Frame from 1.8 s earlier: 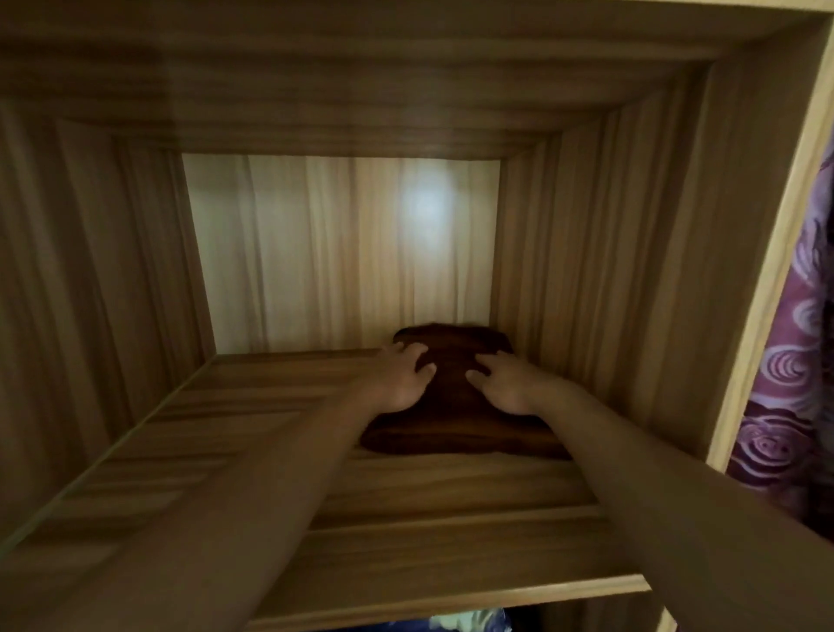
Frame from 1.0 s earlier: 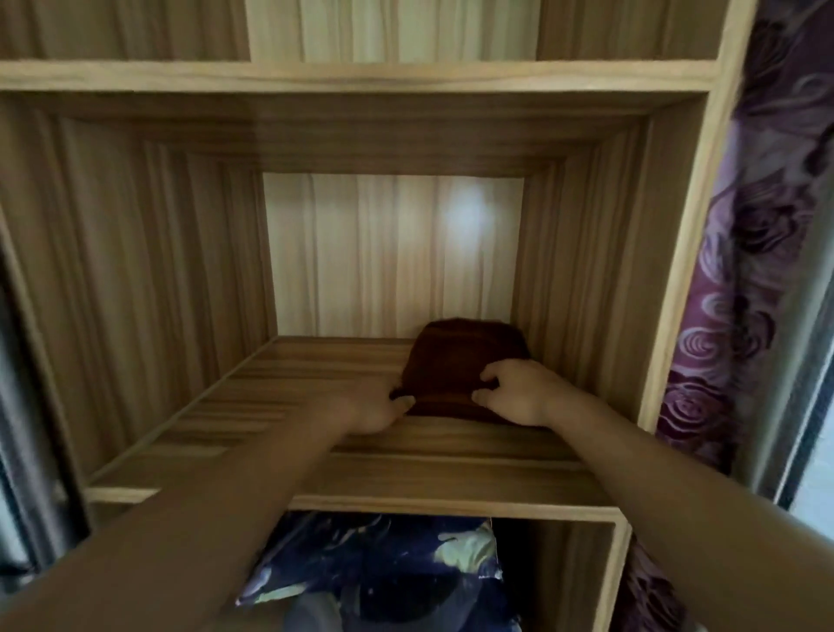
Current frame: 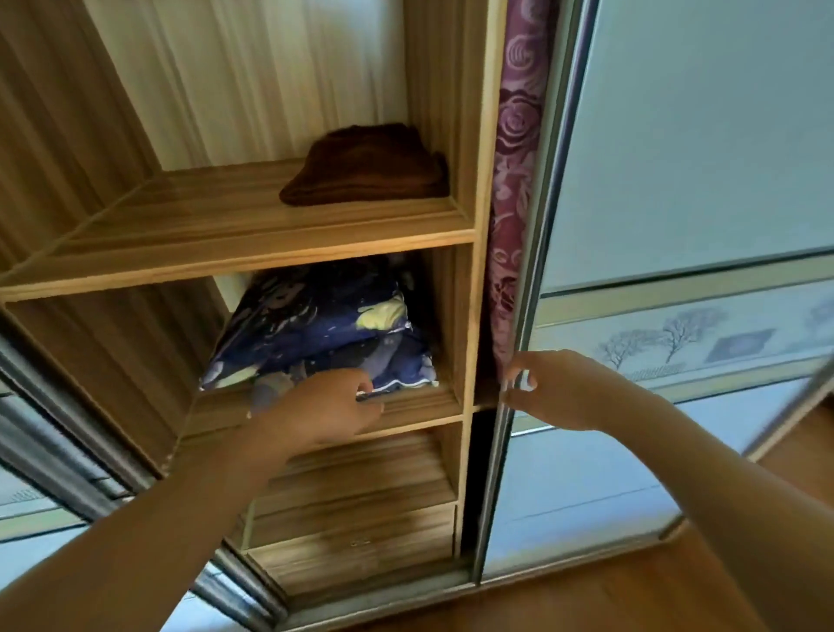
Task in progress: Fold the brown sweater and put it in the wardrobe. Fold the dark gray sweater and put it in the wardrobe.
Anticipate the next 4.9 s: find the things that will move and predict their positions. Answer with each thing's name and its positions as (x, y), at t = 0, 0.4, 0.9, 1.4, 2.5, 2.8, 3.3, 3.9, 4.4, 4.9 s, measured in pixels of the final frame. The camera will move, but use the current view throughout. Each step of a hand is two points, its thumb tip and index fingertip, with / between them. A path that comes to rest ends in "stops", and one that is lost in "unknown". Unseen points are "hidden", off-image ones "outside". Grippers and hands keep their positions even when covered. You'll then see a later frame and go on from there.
left hand: (383, 402)/(367, 397) (545, 441)/(536, 428) (806, 457)/(796, 446) outside outside outside outside unknown
right hand: (499, 392)/(504, 378) (659, 468)/(665, 456) outside outside outside outside outside unknown

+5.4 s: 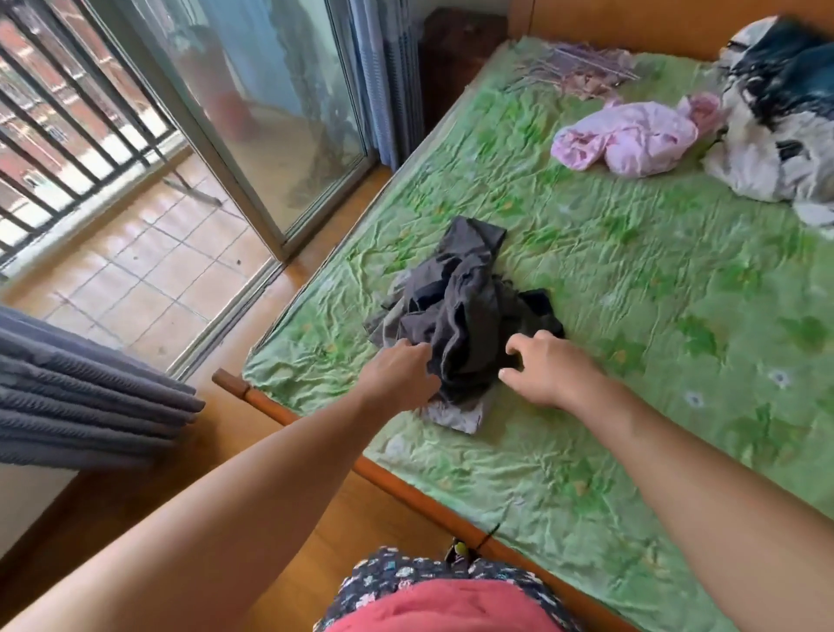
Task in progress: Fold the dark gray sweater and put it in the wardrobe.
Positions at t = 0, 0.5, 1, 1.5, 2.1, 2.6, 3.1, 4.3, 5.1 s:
dark gray knit sweater: (474, 315) (474, 315) (478, 309) (479, 311) (514, 261) (631, 266) outside outside outside
left hand: (429, 373)/(422, 367) (448, 353)/(455, 336) (449, 351)/(454, 348) (438, 313)/(441, 301) (485, 168)/(509, 159) (625, 142)/(638, 134) outside outside outside
right hand: (501, 369)/(509, 350) (491, 349)/(495, 338) (476, 355)/(468, 348) (519, 308)/(511, 307) (645, 177)/(624, 172) outside outside outside outside

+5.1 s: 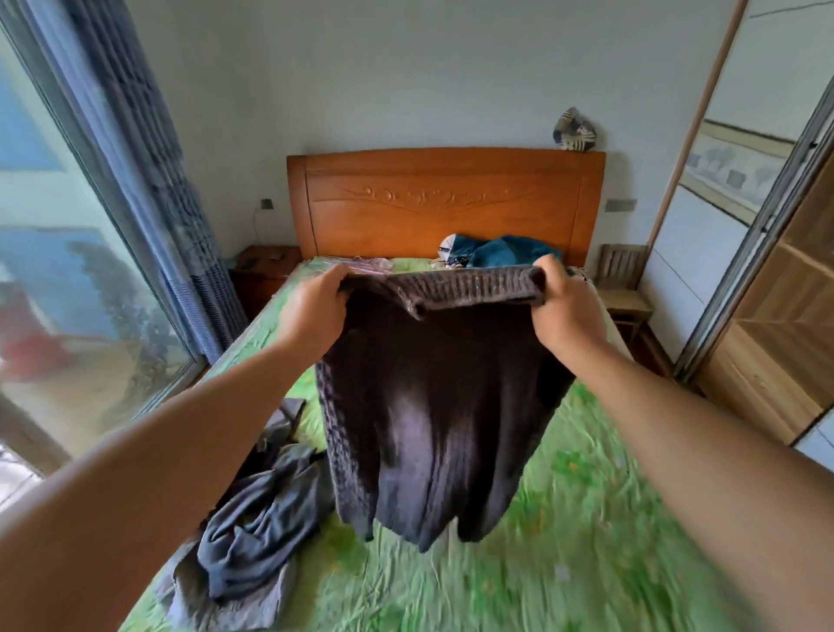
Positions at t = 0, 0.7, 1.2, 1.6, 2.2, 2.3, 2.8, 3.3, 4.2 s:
dark gray knit sweater: (440, 391) (515, 442) (520, 430) (550, 399) (482, 479) (478, 485) (469, 510) (469, 511) (466, 540)
left hand: (339, 290)/(348, 279) (407, 356)/(389, 343) (372, 323)/(388, 313) (359, 239)/(372, 236) (384, 402)/(400, 403) (384, 403)/(405, 410) (431, 458)/(431, 437) (418, 576)/(406, 557) (386, 604)/(393, 601)
right hand: (538, 290)/(538, 276) (646, 340)/(630, 324) (621, 321)/(626, 333) (667, 252)/(675, 246) (566, 410)/(549, 415) (554, 411)/(538, 417) (498, 461)/(499, 452) (531, 582)/(548, 563) outside

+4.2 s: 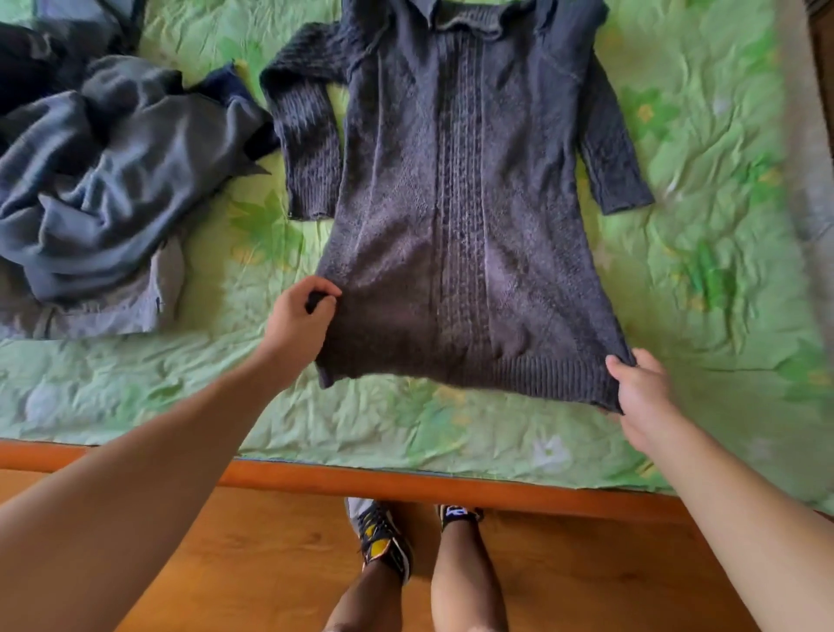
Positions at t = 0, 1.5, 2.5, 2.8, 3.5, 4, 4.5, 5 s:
dark gray knit sweater: (463, 208) (444, 156) (464, 192) (463, 180) (463, 187) (455, 161) (456, 179) (458, 197)
left hand: (327, 300)/(337, 296) (352, 234)/(365, 218) (373, 180)/(384, 181) (404, 172)/(416, 149) (407, 106)/(392, 119) (392, 97)/(396, 119) (398, 177)/(401, 164) (394, 277)/(371, 223)
right hand: (606, 357)/(603, 350) (355, 126)/(357, 150) (476, 204)/(467, 232) (455, 216)/(457, 216) (477, 180)/(498, 179) (418, 163)/(413, 177) (429, 212)/(431, 214) (412, 304)/(430, 284)

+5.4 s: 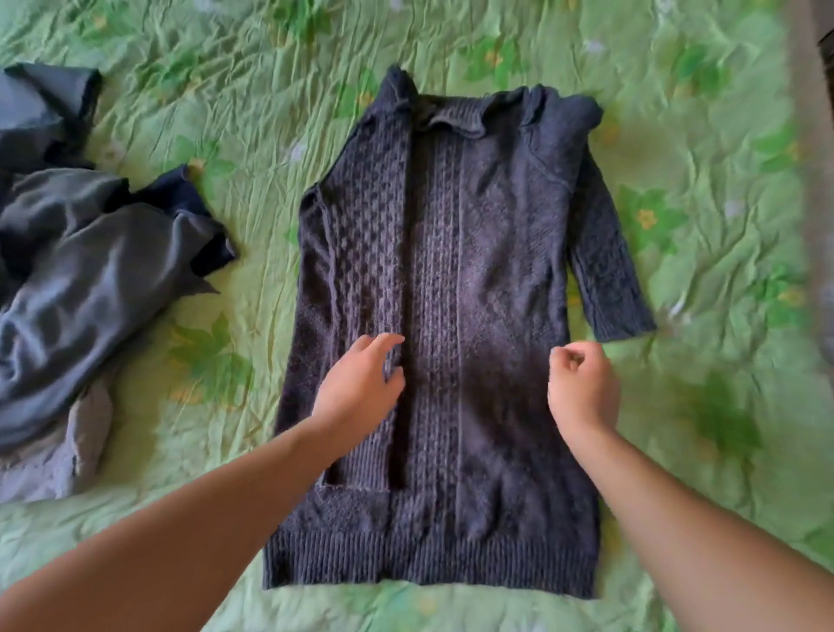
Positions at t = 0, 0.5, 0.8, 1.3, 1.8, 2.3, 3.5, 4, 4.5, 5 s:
dark gray knit sweater: (437, 339) (460, 331) (440, 338) (426, 330) (431, 339) (436, 313) (438, 317) (438, 317) (436, 315) (446, 247)
left hand: (398, 363)/(399, 329) (512, 283)/(516, 279) (496, 334)/(486, 341) (457, 414)/(462, 405) (455, 324)/(444, 320) (502, 137)/(487, 111) (403, 209)/(388, 166) (378, 513)/(374, 448) (305, 536)/(349, 484) (298, 222)/(320, 178)
right hand: (559, 353)/(560, 354) (618, 273)/(616, 276) (471, 401)/(474, 401) (478, 447)/(485, 440) (519, 322)/(512, 320) (553, 202)/(522, 205) (451, 208)/(485, 170) (448, 520)/(452, 446) (514, 516)/(489, 481) (562, 243)/(544, 198)

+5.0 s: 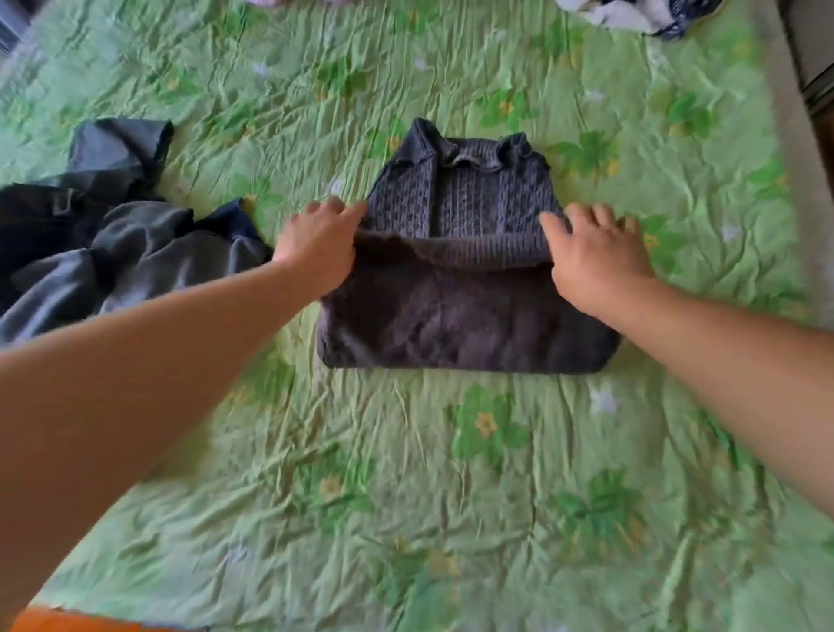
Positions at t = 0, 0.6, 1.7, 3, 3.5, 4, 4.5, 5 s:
dark gray knit sweater: (467, 267) (461, 260) (465, 343) (470, 310) (469, 290) (472, 273) (471, 271) (467, 294)
left hand: (344, 242)/(363, 206) (375, 341)/(397, 321) (361, 380)/(376, 369) (396, 285)/(398, 261) (423, 287)/(423, 229) (392, 206)/(401, 204) (369, 301)/(347, 280) (332, 355)/(334, 357)
right hand: (572, 259)/(554, 221) (524, 359)/(510, 345) (563, 389)/(552, 380) (536, 284)/(517, 263) (504, 294)/(512, 251) (570, 165)/(568, 158) (563, 322)/(596, 312) (589, 368)/(604, 384)

